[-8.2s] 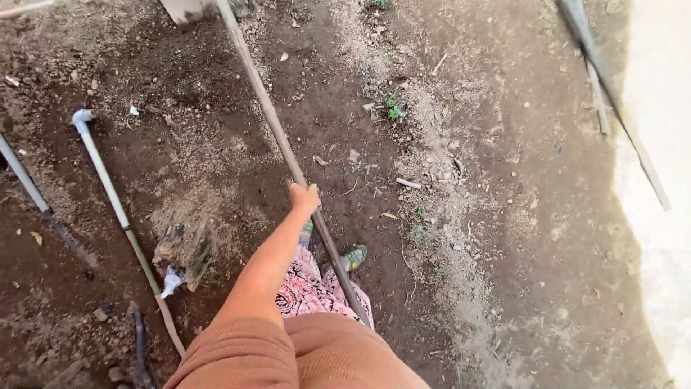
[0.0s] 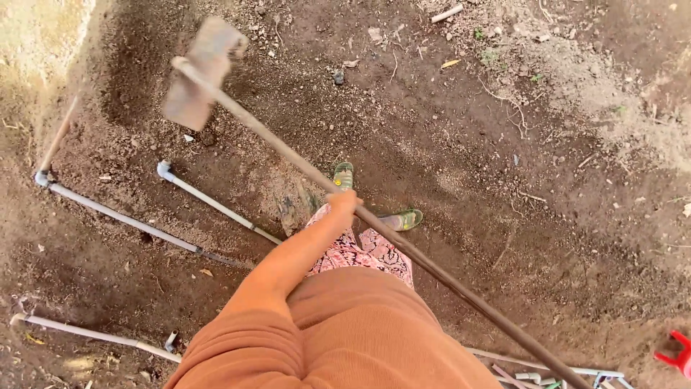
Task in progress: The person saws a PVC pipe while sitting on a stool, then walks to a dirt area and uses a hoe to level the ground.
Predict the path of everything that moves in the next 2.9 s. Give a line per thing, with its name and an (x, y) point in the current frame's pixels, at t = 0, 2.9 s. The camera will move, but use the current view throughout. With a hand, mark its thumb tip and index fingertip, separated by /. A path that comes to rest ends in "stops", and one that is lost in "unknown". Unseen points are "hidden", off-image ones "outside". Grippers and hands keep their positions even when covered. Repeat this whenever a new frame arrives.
long wooden-handled hoe: (335, 191) (428, 237)
left hand: (352, 194)/(346, 197) (436, 227)/(419, 233)

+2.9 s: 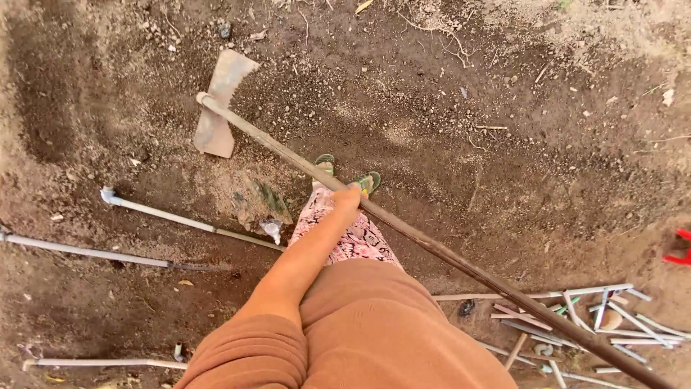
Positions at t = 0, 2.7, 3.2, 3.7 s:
long wooden-handled hoe: (356, 199) (331, 175) (299, 162) (208, 55)
left hand: (360, 186)/(349, 196) (346, 171)/(327, 175) (344, 176)/(326, 184) (259, 69)/(250, 80)

